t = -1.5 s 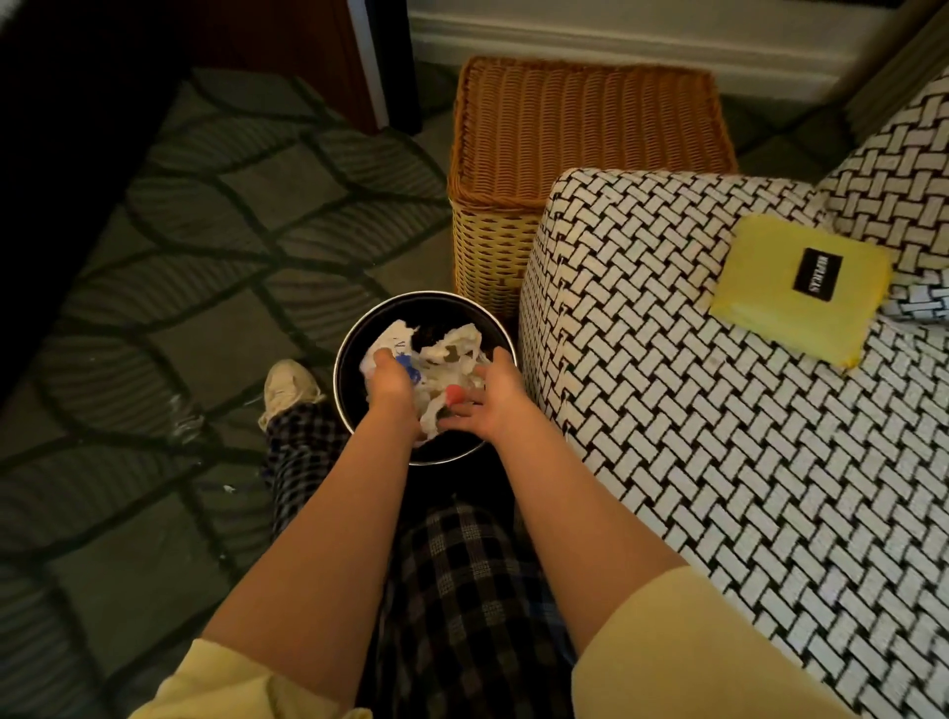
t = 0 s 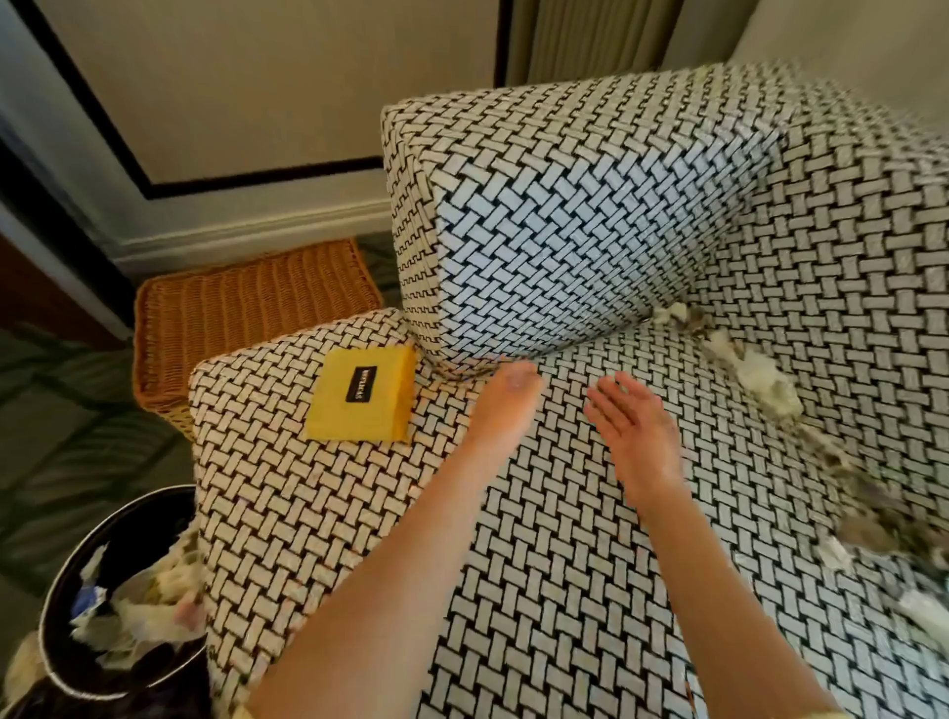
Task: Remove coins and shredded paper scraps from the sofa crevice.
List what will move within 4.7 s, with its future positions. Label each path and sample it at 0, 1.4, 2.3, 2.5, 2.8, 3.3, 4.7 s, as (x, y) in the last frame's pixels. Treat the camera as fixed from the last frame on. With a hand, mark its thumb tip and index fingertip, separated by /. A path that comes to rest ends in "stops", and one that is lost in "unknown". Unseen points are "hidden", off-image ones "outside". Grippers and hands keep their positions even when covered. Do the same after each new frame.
bunch of torn white paper strips: (682, 316) (675, 310) (696, 297) (701, 300) (720, 303) (704, 306) (708, 308)
left hand: (541, 375)/(553, 372) (674, 328)/(674, 320) (675, 315)/(685, 296) (695, 335)/(718, 318) (710, 329)/(736, 279) (688, 328)/(673, 335) (687, 327)/(689, 308)
right hand: (630, 387)/(615, 372) (670, 309)/(668, 313) (697, 319)/(696, 301) (709, 323)/(688, 304) (712, 322)/(700, 303) (697, 330)/(709, 305) (718, 334)/(723, 315)

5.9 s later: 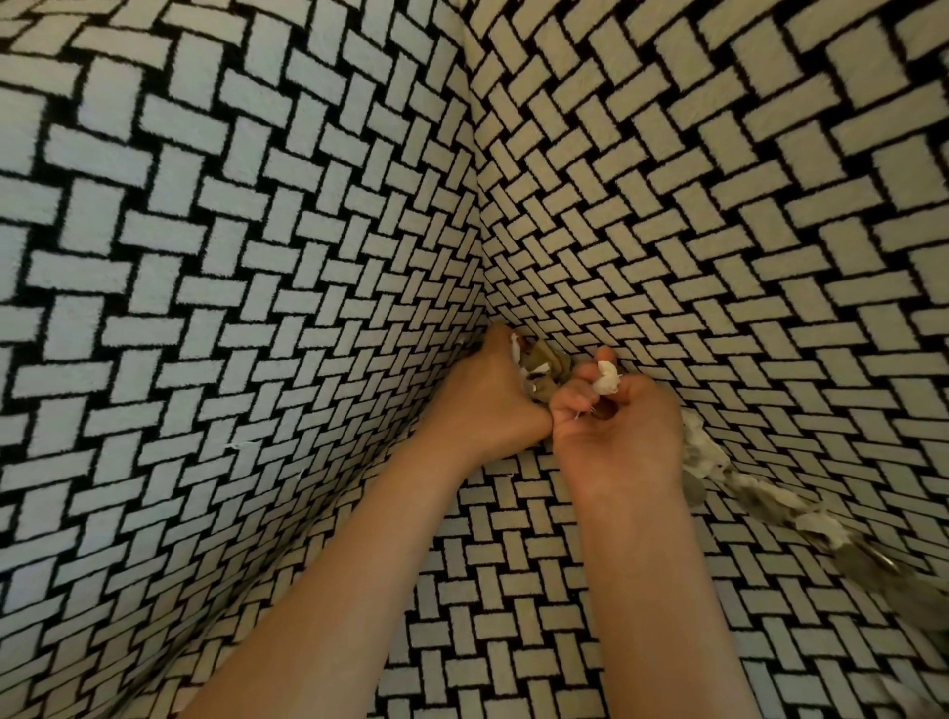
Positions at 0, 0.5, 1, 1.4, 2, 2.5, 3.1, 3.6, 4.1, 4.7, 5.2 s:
bunch of torn white paper strips: (543, 368) (555, 371) (534, 384) (486, 436) (455, 513) (490, 507) (459, 557) (454, 550) (427, 627) (372, 623) (417, 594)
left hand: (561, 390)/(530, 355) (567, 374)/(572, 379) (560, 412)/(568, 380) (496, 469)/(484, 455) (468, 482)/(463, 474) (458, 474)/(467, 488) (398, 578)/(389, 621) (368, 437)/(405, 367) (454, 539)/(471, 501) (262, 570)/(324, 523) outside/(412, 546)
right hand: (588, 380)/(605, 350) (590, 377)/(613, 348) (617, 360)/(638, 327) (598, 356)/(626, 331) (461, 409)/(439, 453) (531, 476)/(475, 479) (516, 484)/(487, 428) (493, 529)/(499, 550) (413, 540)/(368, 533) (472, 529)/(389, 506) (463, 565)/(402, 558)

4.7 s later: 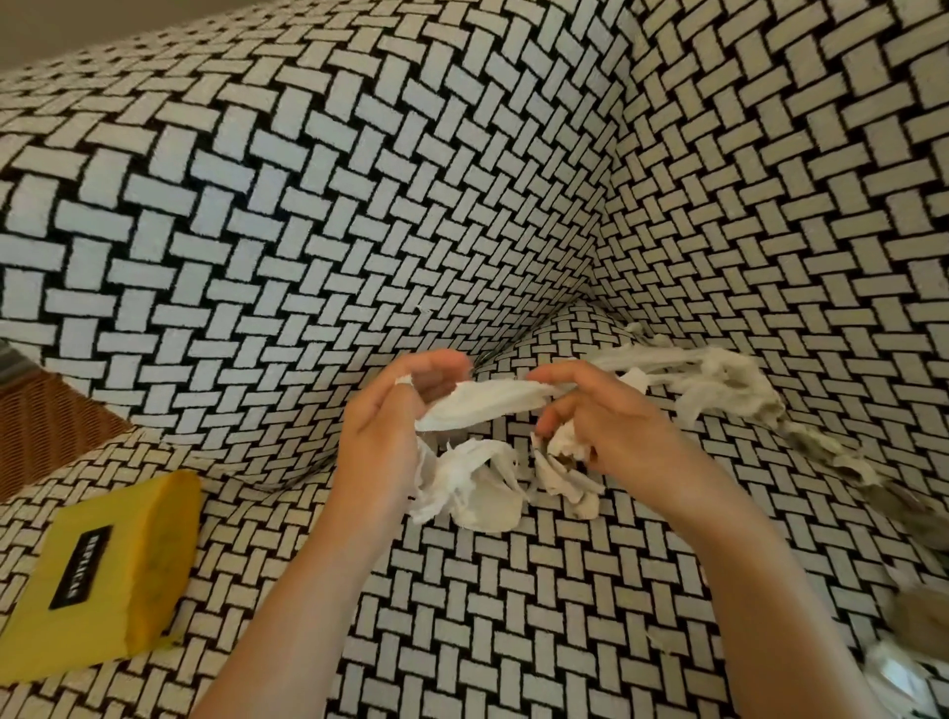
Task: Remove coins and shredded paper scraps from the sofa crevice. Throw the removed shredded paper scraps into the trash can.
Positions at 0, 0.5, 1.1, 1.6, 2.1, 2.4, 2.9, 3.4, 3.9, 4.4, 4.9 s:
bunch of torn white paper strips: (489, 445) (519, 439) (493, 411) (494, 390) (534, 370) (545, 364) (528, 360) (466, 487) (212, 618) outside outside
left hand: (419, 398)/(473, 368) (548, 536)/(517, 411) (442, 428)/(459, 387) (443, 344)/(463, 332) (487, 358)/(457, 379) (527, 345)/(496, 385) (481, 345)/(494, 360) (483, 378)/(519, 426) (245, 545)/(231, 555) outside outside
right hand: (566, 403)/(513, 371) (553, 431)/(511, 415) (543, 515)/(485, 366) (560, 420)/(515, 372) (596, 377)/(564, 331) (601, 376)/(594, 353) (598, 363)/(583, 361) (456, 479)/(443, 455) (235, 582)/(181, 536) outside outside

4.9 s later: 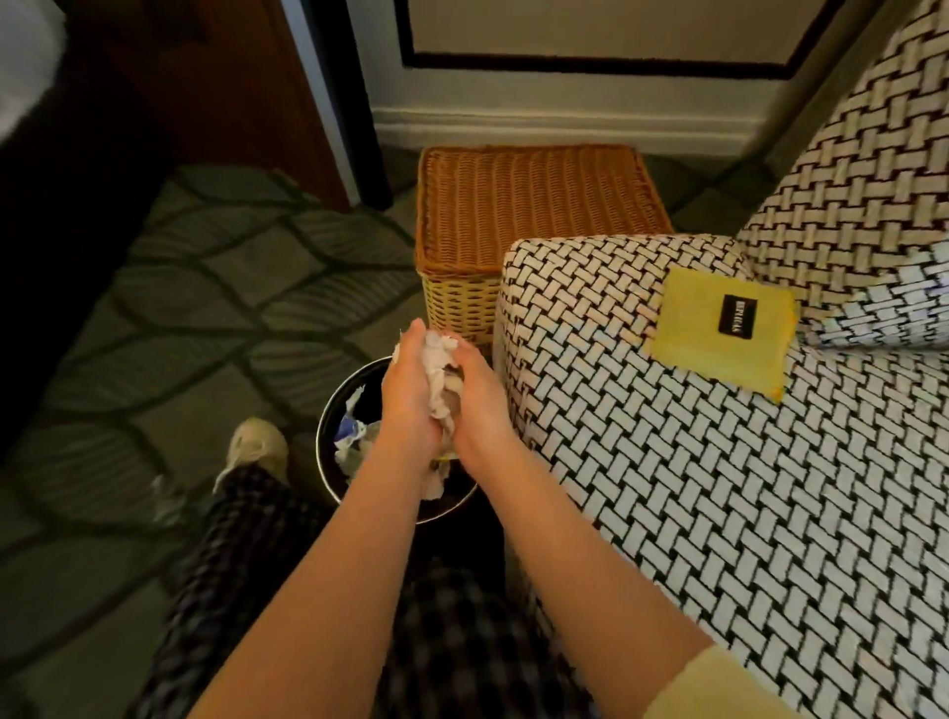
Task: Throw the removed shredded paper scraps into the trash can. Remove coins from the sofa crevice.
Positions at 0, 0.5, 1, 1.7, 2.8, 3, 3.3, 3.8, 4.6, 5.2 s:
bunch of torn white paper strips: (439, 378) (402, 433) (419, 446) (419, 446) hidden hidden hidden hidden hidden hidden
left hand: (425, 323)/(453, 337) (380, 379)/(379, 387) (398, 372)/(402, 358) (852, 308)/(894, 309) outside outside outside outside outside outside
right hand: (447, 345)/(428, 338) (422, 397)/(411, 394) (452, 378)/(444, 377) (932, 363)/(922, 322) outside outside outside outside outside outside

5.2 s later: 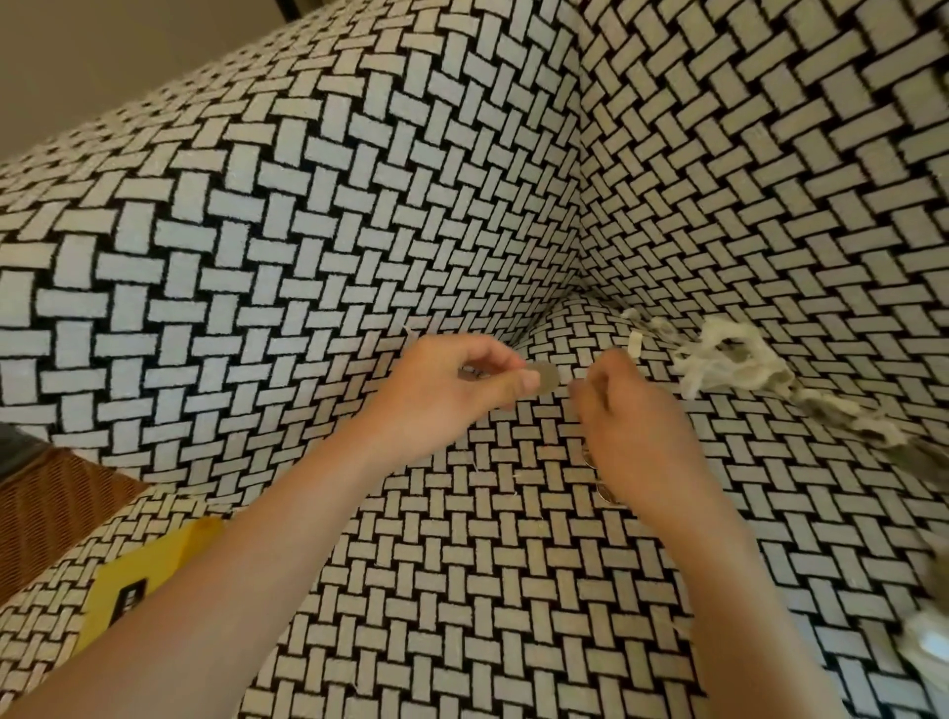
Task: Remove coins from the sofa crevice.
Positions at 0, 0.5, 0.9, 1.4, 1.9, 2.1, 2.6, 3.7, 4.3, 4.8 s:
silver coin: (576, 439) (576, 439) (584, 429) (596, 415) (608, 401) (582, 411) hidden hidden (600, 389) (589, 393)
silver coin: (607, 491) (607, 491) (592, 482) (574, 472) (582, 382) (582, 411) hidden hidden (599, 388) (589, 392)
silver coin: hidden hidden hidden hidden (607, 400) (581, 410) hidden hidden (600, 390) (596, 392)
silver coin: hidden hidden hidden hidden (608, 401) (582, 411) hidden hidden (599, 388) (596, 391)
silver coin: hidden hidden hidden hidden (608, 401) (582, 411) hidden hidden (599, 388) (589, 392)
left hand: (547, 373)/(544, 376) (637, 395)/(620, 351) (645, 465)/(607, 425) (617, 450)/(587, 426) (599, 340)/(596, 346) (622, 351)/(613, 350) (488, 378)/(525, 314) (484, 346)/(483, 349) (519, 327)/(514, 346) (625, 358)/(631, 328)
right hand: (569, 368)/(576, 383) (622, 363)/(590, 344) (600, 387)/(600, 381) (610, 367)/(616, 406) (601, 360)/(572, 345) (589, 358)/(540, 342) (573, 350)/(550, 344) (542, 372)/(513, 382) (583, 341)/(564, 329) (596, 342)/(565, 328)

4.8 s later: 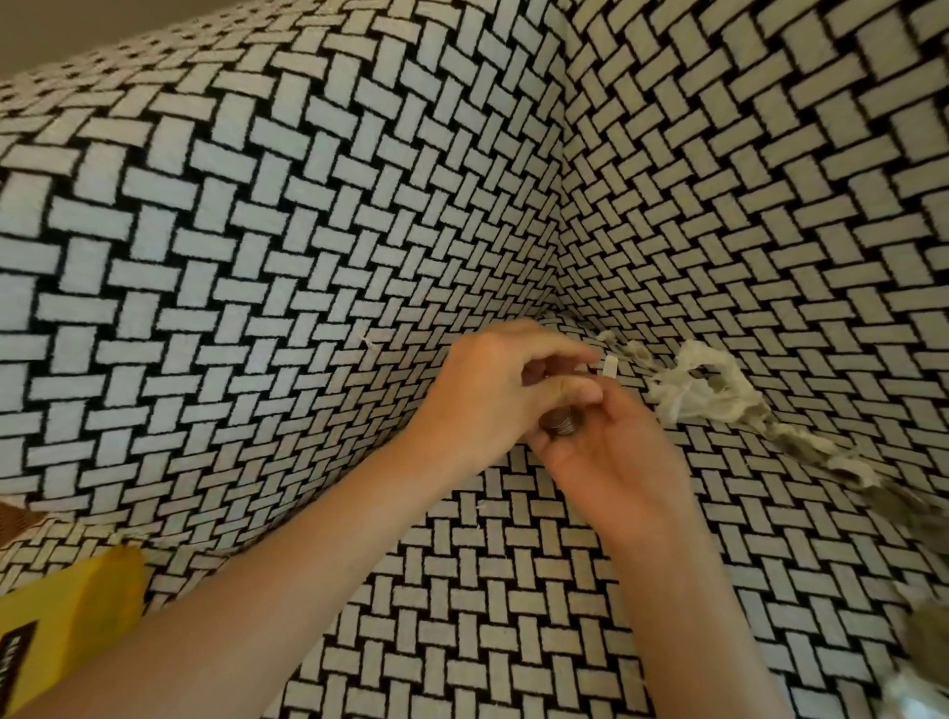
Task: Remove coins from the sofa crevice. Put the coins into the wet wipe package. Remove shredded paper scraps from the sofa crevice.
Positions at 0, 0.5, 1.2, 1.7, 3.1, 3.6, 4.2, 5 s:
silver coin: (560, 420) (564, 420) (431, 528) (151, 659) hidden hidden hidden hidden
silver coin: (560, 420) (564, 420) (431, 528) (151, 659) hidden hidden hidden hidden
silver coin: (560, 420) (564, 420) (431, 528) (151, 659) hidden hidden hidden hidden
crumpled white paper scrap: (703, 385) (703, 385) (703, 385) (703, 385) (703, 385) (668, 376) (699, 385) (688, 358)
left hand: (600, 384)/(608, 352) (560, 348)/(582, 335) (206, 563)/(240, 495) (95, 680)/outside (498, 499)/(474, 430) (573, 394)/(573, 306) (687, 386)/(636, 334) (635, 348)/(622, 341)
right hand: (570, 365)/(538, 349) (573, 374)/(535, 355) (414, 516)/(391, 473) (80, 668)/(105, 626) (603, 439)/(575, 438) (655, 403)/(672, 343) (692, 394)/(690, 361) (701, 358)/(687, 332)

